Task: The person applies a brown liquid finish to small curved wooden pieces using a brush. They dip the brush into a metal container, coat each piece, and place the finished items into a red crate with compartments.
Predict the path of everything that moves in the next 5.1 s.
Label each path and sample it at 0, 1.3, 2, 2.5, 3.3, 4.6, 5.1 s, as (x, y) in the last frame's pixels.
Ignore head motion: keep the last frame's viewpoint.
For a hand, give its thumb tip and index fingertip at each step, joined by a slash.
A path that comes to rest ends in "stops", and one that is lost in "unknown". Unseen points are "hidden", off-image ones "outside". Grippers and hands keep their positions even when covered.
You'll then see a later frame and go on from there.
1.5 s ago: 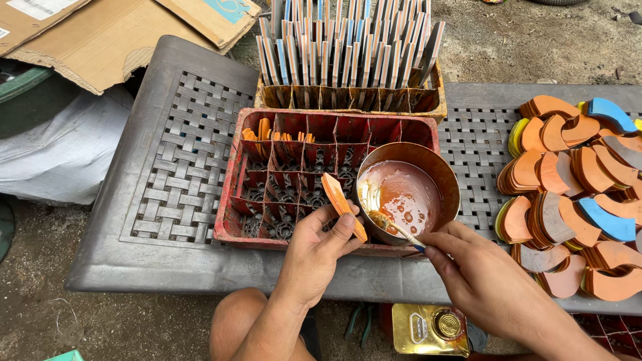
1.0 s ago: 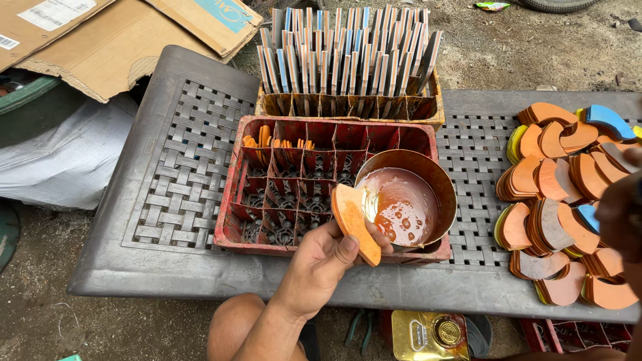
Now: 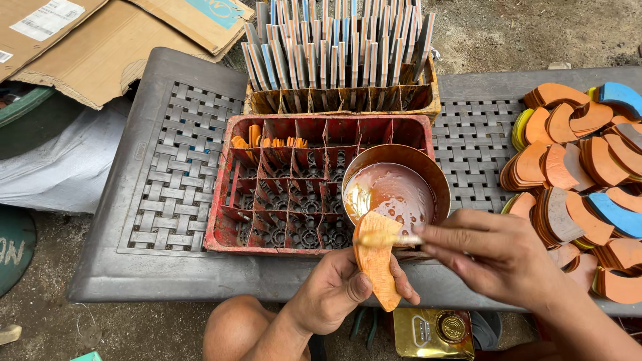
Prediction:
toothbrush with white and blue handle: (403, 240) (418, 193) (393, 227) (400, 234) (419, 203) (431, 208) (542, 185)
curved orange piece: (375, 259) (374, 258) (361, 221) (364, 223) (380, 239) (365, 230) (374, 240)
left hand: (365, 280)/(398, 275) (366, 285)/(401, 276) (364, 245)/(343, 219) (366, 249)/(346, 222) (376, 266)/(362, 232) (371, 255)/(352, 227) (375, 265)/(356, 234)
right hand: (435, 248)/(420, 223) (439, 218)/(435, 194) (425, 251)/(408, 225) (435, 247)/(416, 222) (455, 227)/(444, 203) (455, 226)/(449, 207) (487, 205)/(503, 167)

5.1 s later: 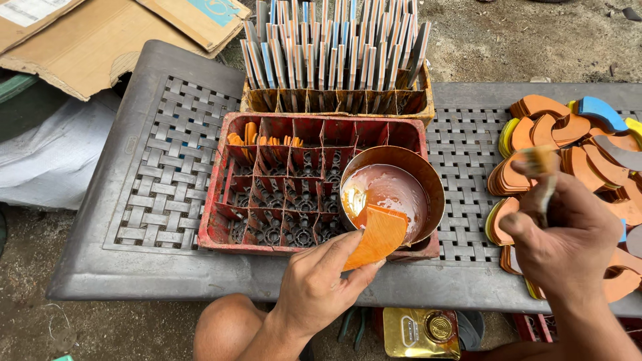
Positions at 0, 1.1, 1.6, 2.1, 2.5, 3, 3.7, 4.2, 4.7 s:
toothbrush with white and blue handle: (545, 191) (503, 204) (495, 201) (495, 204) (465, 224) (402, 229) (370, 197) (341, 73) (305, 85)
curved orange piece: (378, 238) (420, 249) (419, 251) (413, 246) (380, 250) (347, 237) (326, 232) (301, 154) (308, 133)
left hand: (378, 262)/(361, 231) (402, 303)/(381, 224) (382, 286)/(383, 250) (333, 308)/(356, 218) (377, 284)/(381, 238) (360, 261)/(344, 223) (331, 259)/(323, 223) (284, 189)/(223, 133) (266, 168)/(242, 145)
right hand: (490, 208)/(507, 172) (466, 243)/(449, 216) (474, 242)/(452, 215) (470, 246)/(451, 220) (432, 267)/(421, 239) (369, 246)/(356, 217) (348, 232)/(346, 214) (320, 140)/(321, 132) (310, 123)/(316, 115)

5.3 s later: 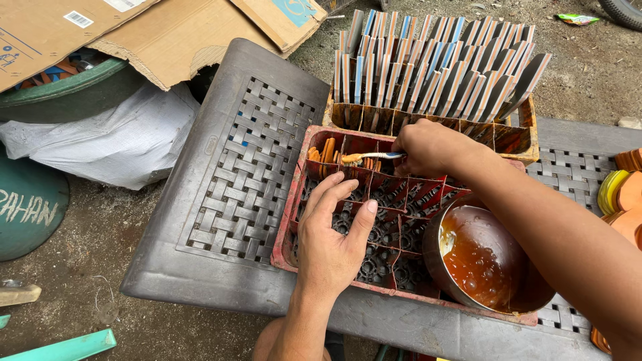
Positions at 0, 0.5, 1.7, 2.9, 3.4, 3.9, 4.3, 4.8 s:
toothbrush with white and blue handle: (379, 155) (377, 152) (381, 149) (383, 146) (382, 157) (519, 116) (622, 252) (575, 263)
curved orange piece: (602, 292) (602, 292) (602, 292) (602, 292) (602, 292) (602, 292) (602, 292) (609, 270)
left hand: (372, 204)/(353, 183) (371, 203)/(353, 185) (373, 206)/(357, 187) (372, 206)/(358, 189) (372, 206)/(358, 188) (373, 210)/(359, 190) (443, 281)/(435, 257) (470, 298)/(466, 279)
right hand: (400, 176)/(397, 165) (405, 170)/(397, 155) (387, 176)/(395, 161) (402, 174)/(402, 166) (413, 171)/(407, 167) (488, 159)/(488, 140) (609, 282)/(625, 279) (577, 282)/(609, 282)

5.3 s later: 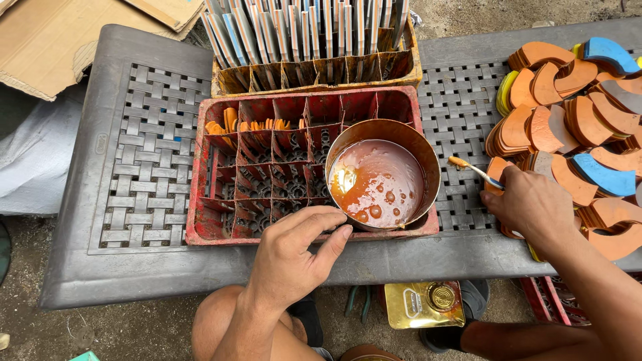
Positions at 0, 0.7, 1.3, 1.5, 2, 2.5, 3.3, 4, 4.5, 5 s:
toothbrush with white and blue handle: (483, 174) (456, 206) (465, 176) (471, 213) (463, 242) (455, 203) (407, 177) (373, 177) (396, 194) (386, 218)
curved orange piece: (496, 173) (418, 230) (384, 222) (396, 223) (362, 225) (399, 235) (304, 173) (328, 173) (323, 171) (304, 169)
left hand: (349, 231)/(344, 219) (405, 271)/(412, 247) (377, 246)/(365, 229) (373, 256)/(341, 213) (363, 252)/(356, 234) (403, 274)/(394, 257) (316, 211)/(305, 202) (340, 209)/(329, 201) (335, 207)/(325, 198) (316, 196)/(307, 195)
right hand: (484, 197)/(509, 192) (415, 256)/(428, 226) (415, 222)/(419, 179) (424, 232)/(421, 214) (400, 262)/(401, 213) (391, 260)/(387, 206) (427, 202)/(424, 175) (405, 197)/(398, 183) (423, 199)/(407, 191) (409, 241)/(403, 218)

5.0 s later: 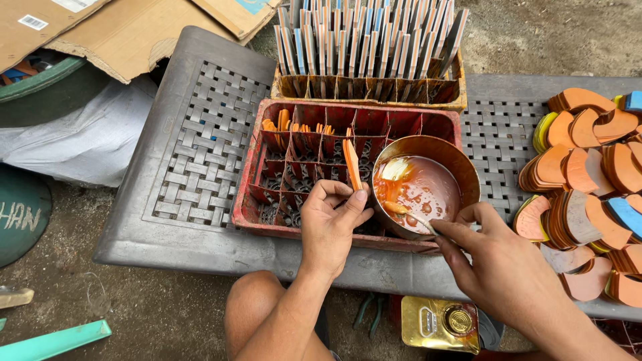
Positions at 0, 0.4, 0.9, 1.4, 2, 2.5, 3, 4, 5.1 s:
toothbrush with white and blue handle: (421, 222) (434, 221) (483, 183) (427, 210) (456, 196) (446, 207) (462, 196) (452, 189) (431, 225)
curved orange piece: (352, 166) (351, 166) (344, 168) (396, 206) (406, 218) (410, 223) (398, 215) (397, 216) (407, 201)
left hand: (360, 192)/(351, 190) (359, 194)/(349, 189) (347, 196)/(339, 167) (383, 237)/(395, 208) (389, 250)/(403, 220) (394, 255)/(409, 222) (386, 251)/(399, 218) (385, 255)/(399, 220) (397, 235)/(382, 234)
right hand: (442, 245)/(438, 225) (479, 238)/(461, 227) (501, 215)/(493, 199) (452, 225)/(444, 202) (478, 221)/(471, 190) (470, 227)/(461, 198) (465, 219)/(468, 196) (470, 208)/(468, 186) (463, 251)/(447, 217)

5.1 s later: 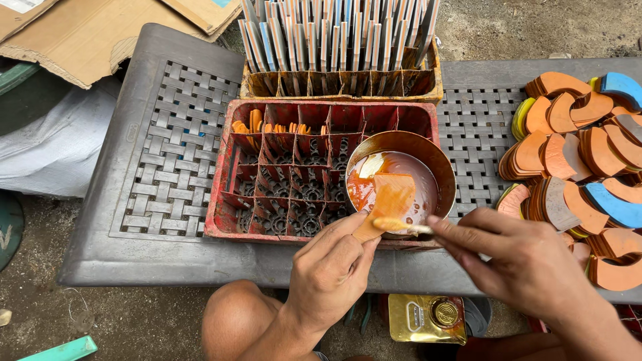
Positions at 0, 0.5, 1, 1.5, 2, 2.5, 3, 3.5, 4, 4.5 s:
toothbrush with white and blue handle: (414, 228) (453, 188) (452, 200) (444, 204) (480, 180) (421, 233) (414, 244) (545, 190) (466, 289) (460, 270)
curved orange piece: (387, 206) (392, 208) (408, 221) (406, 222) (395, 212) (395, 209) (393, 207) (401, 225) (399, 281) (388, 241)
left hand: (379, 242)/(363, 241) (377, 243)/(362, 245) (379, 253)/(378, 252) (382, 254)/(377, 254) (378, 249)/(366, 248) (375, 246)/(364, 241) (375, 247)/(358, 246) (372, 255)/(362, 250) (370, 285)/(382, 251) (387, 273)/(403, 233)
right hand: (448, 253)/(429, 219) (482, 214)/(474, 184) (491, 226)/(474, 196) (482, 227)/(467, 199) (506, 201)/(499, 174) (464, 245)/(446, 225) (453, 257)/(432, 236) (484, 242)/(504, 182) (446, 321)/(470, 292) (411, 304)/(431, 266)

